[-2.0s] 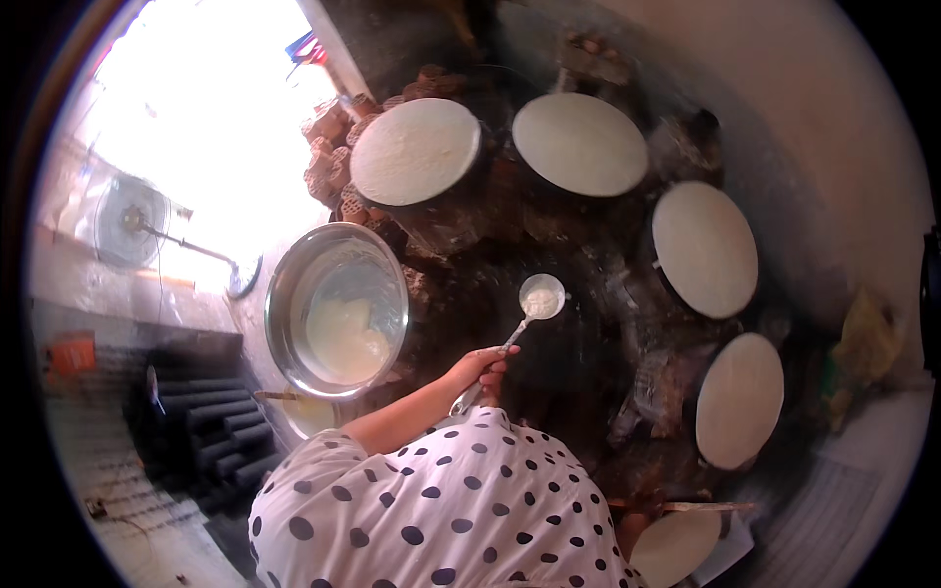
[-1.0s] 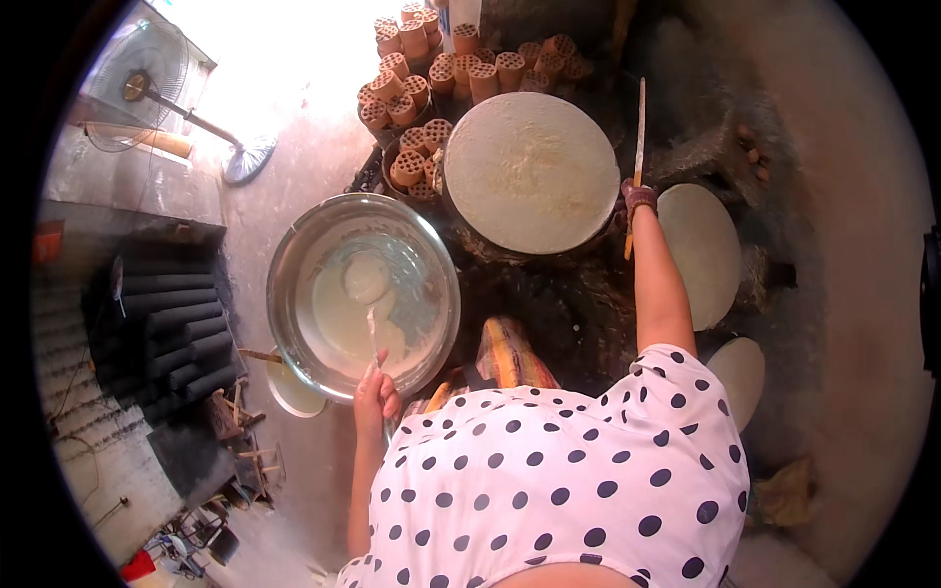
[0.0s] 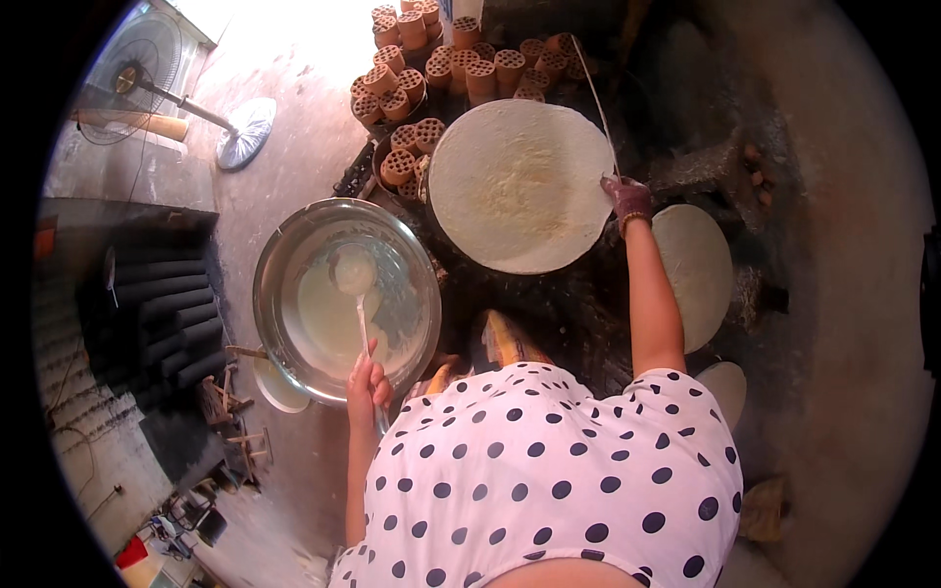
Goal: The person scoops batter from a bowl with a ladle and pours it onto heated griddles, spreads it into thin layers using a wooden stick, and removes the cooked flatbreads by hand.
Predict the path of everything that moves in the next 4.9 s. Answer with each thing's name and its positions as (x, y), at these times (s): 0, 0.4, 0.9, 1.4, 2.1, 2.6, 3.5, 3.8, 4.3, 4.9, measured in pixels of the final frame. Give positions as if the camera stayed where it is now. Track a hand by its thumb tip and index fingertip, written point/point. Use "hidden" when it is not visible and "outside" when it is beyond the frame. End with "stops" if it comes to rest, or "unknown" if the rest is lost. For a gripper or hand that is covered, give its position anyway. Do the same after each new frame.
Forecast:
metal ladle: (360, 304) (353, 314) (400, 291) (584, 459) (562, 553) (487, 501) (330, 323) (335, 304) (285, 400) (272, 391)
flat wooden spreading stick: (600, 113) (639, 89) (649, 350) outside outside (568, 533) (372, 366) (378, 362) (354, 389) (328, 350)
thin round flatbread: (522, 185) (527, 173) (565, 299) outside outside outside hidden hidden hidden hidden
left hand: (366, 360)/(374, 342) (361, 370)/(369, 350) (384, 345)/(395, 329) (543, 466)/(553, 461) (536, 558)/(540, 553) (462, 504)/(478, 507) (319, 341)/(322, 343) (328, 331)/(327, 330) (291, 438)/(301, 420) (271, 416)/(282, 401)
right hand: (604, 181)/(613, 182) (628, 162)/(631, 168) (597, 366)/(595, 369) outside outside (529, 546)/(535, 542) (400, 405)/(400, 385) (387, 382)/(389, 366) (413, 416)/(393, 395) (403, 369)/(388, 357)

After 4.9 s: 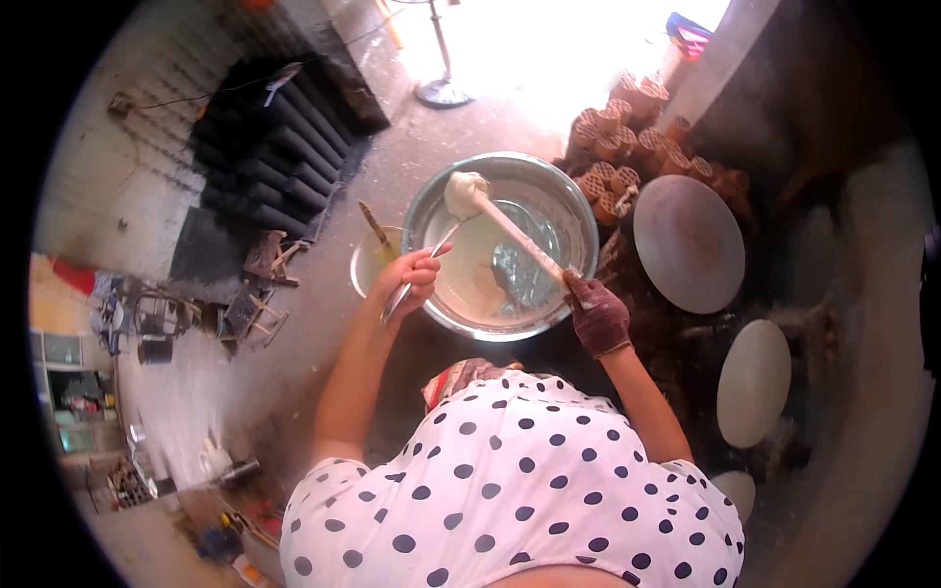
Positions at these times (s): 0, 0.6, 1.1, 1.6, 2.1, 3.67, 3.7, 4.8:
metal ladle: (450, 232) (663, 220) (733, 257) (705, 207) (642, 207) (589, 245) (586, 245) (572, 254)
flat wooden spreading stick: (526, 241) (679, 306) (742, 319) (721, 274) (715, 284) (688, 239) (692, 246) (666, 244)
left hand: (426, 250)/(448, 247) (642, 246)/(648, 243) (726, 264)/(725, 269) (690, 224)/(689, 216) (620, 238)/(626, 230) (566, 275)/(577, 270) (564, 276)/(574, 270) (555, 286)/(564, 281)
right hand: (573, 297)/(571, 278) (669, 383)/(687, 363) (728, 372)/(742, 362) (695, 313)/(701, 311) (691, 311)/(697, 313) (694, 281)/(698, 272) (696, 282)/(701, 274) (689, 288)/(692, 277)

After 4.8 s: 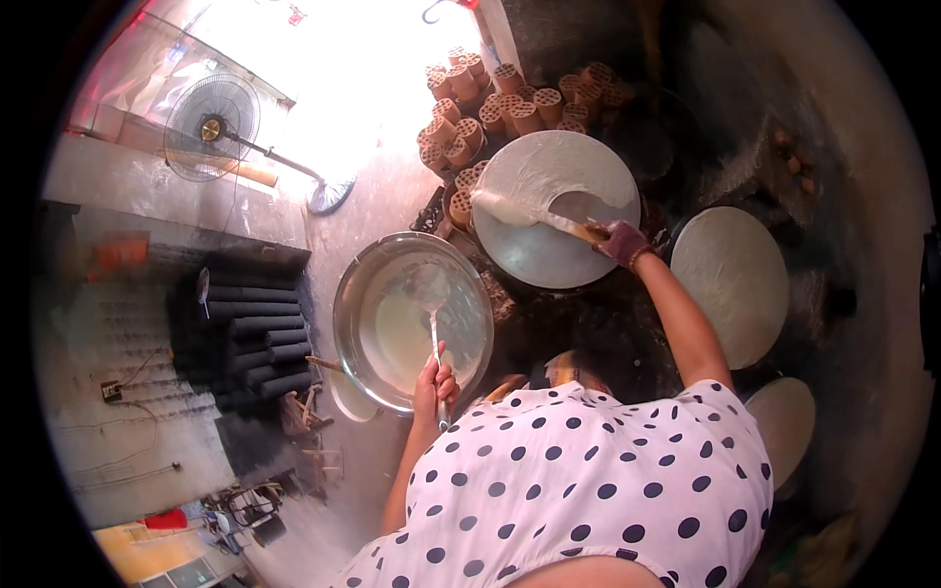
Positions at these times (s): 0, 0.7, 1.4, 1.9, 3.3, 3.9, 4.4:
metal ladle: (434, 319) (446, 344) (436, 360) (418, 374) (457, 312) (458, 311) (474, 315)
flat wooden spreading stick: (541, 216) (551, 212) (579, 242) (518, 258) (624, 208) (629, 233) (613, 207)
left hand: (434, 359)/(444, 344) (448, 381)/(457, 366) (437, 394)/(447, 379) (414, 410)/(425, 396) (449, 353)/(462, 337) (450, 358)/(463, 342) (463, 356)/(476, 342)
right hand: (594, 240)/(593, 223) (605, 228)/(593, 210) (591, 290)/(587, 288) (523, 295)/(522, 305) (639, 261)/(636, 273) (627, 281)/(628, 274) (625, 268)/(621, 257)

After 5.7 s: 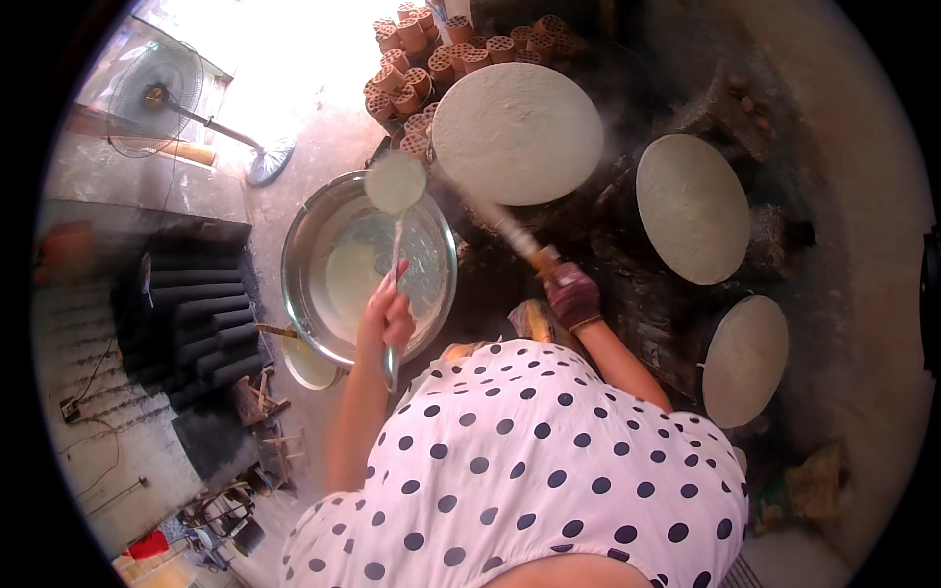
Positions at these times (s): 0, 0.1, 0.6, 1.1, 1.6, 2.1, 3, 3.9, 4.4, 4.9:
metal ladle: (398, 228) (397, 232) (446, 222) (483, 137) (478, 102) (491, 201) (707, 406) (698, 434) (670, 509) (629, 566)
flat wooden spreading stick: (503, 223) (546, 192) (605, 175) (591, 191) (585, 173) (523, 267) (699, 435) (739, 554) outside outside
thin round flatbread: (732, 477) (732, 477) (732, 477) (732, 477) (732, 477) (732, 477) (723, 515) (725, 544) outside outside
left hand: (392, 287)/(411, 270) (400, 298)/(405, 277) (437, 258)/(449, 246) (482, 159)/(490, 155) (468, 137)/(486, 129) (465, 236)/(479, 228) (674, 411)/(677, 405) (677, 432)/(674, 432) (656, 504)/(655, 502) (618, 567)/(619, 560)
right hand: (549, 277)/(551, 271) (571, 254)/(575, 236) (609, 229)/(619, 213) (610, 237)/(617, 216) (611, 230)/(617, 211) (552, 329)/(559, 307) (673, 458)/(684, 465) (709, 558)/(703, 562) outside outside

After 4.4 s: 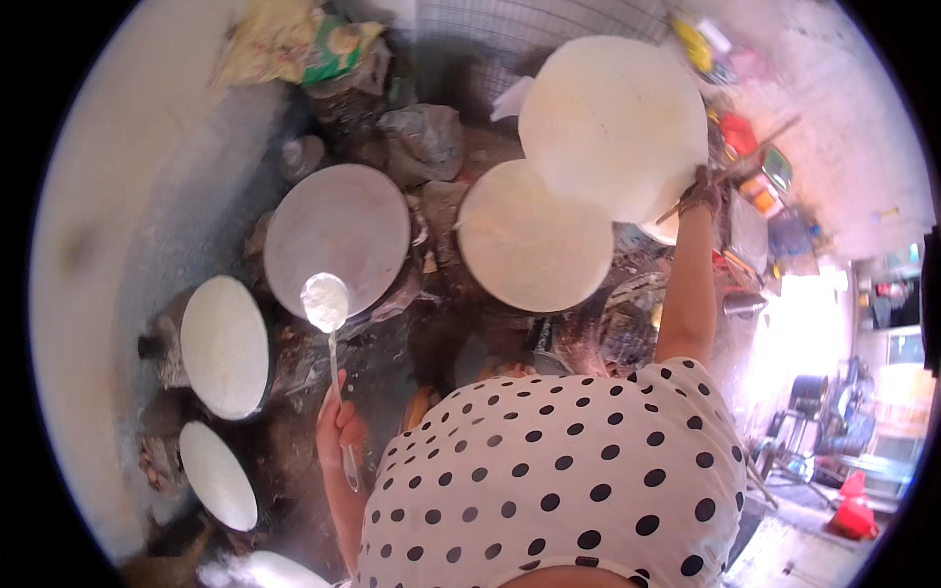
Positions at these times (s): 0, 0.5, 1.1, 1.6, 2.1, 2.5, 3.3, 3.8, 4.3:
metal ladle: (332, 344) (436, 294) (477, 291) (473, 324) (415, 513) outside outside (473, 587) outside
flat wooden spreading stick: (735, 165) (696, 135) (684, 162) (674, 182) (432, 238) (378, 511) (459, 569) (468, 564) outside
thin round flatbread: (613, 128) (676, 187) (655, 194) (661, 186) stops
left hand: (333, 396)/(341, 376) (426, 357)/(433, 334) (470, 347)/(476, 326) (472, 391)/(477, 362) (468, 558)/(454, 534) outside outside/(495, 582) (486, 587)/(480, 581) outside
right hand: (684, 162)/(689, 166) (676, 145)/(679, 154) (693, 211)/(701, 211) (673, 217)/(677, 214) (539, 276)/(537, 249) (433, 490)/(434, 486) (457, 562)/(452, 556) (477, 550)/(466, 552) outside

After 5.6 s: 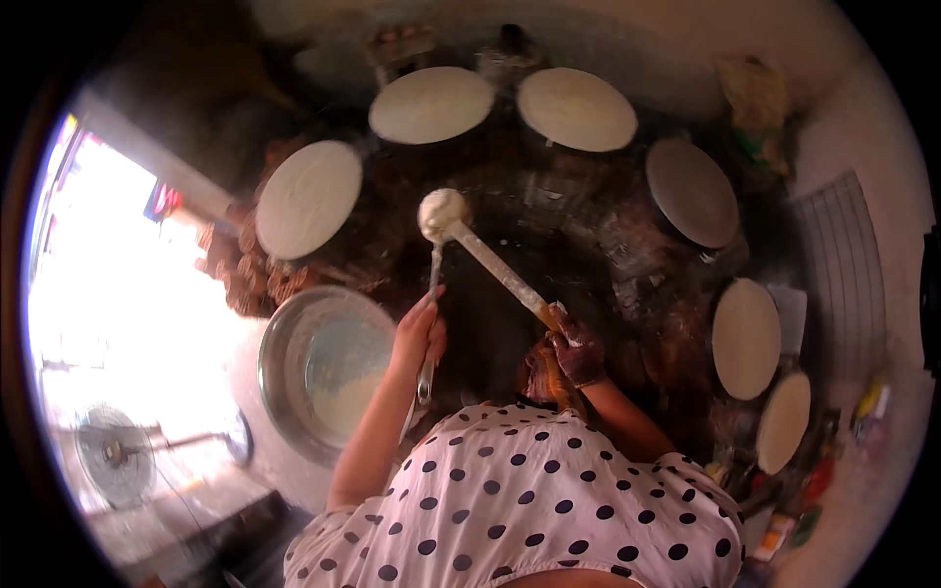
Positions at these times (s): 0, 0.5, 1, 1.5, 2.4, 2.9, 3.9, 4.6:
metal ladle: (437, 254) (679, 170) (713, 189) (686, 115) (623, 129) (624, 145) (627, 149) (612, 148)
flat wooden spreading stick: (504, 275) (713, 264) (725, 249) (714, 225) (710, 209) (704, 201) (685, 184) (689, 186)
left hand: (434, 307)/(444, 290) (664, 186)/(669, 188) (700, 199)/(700, 199) (668, 126)/(669, 119) (600, 136)/(606, 143) (604, 153)/(609, 160) (607, 159)/(616, 163) (594, 161)/(605, 164)
right hand: (551, 335)/(553, 308) (694, 333)/(704, 325) (695, 282)/(703, 281) (682, 238)/(692, 242) (693, 234)/(699, 237) (688, 233)/(695, 230) (689, 225)/(691, 224) (698, 229)/(701, 222)

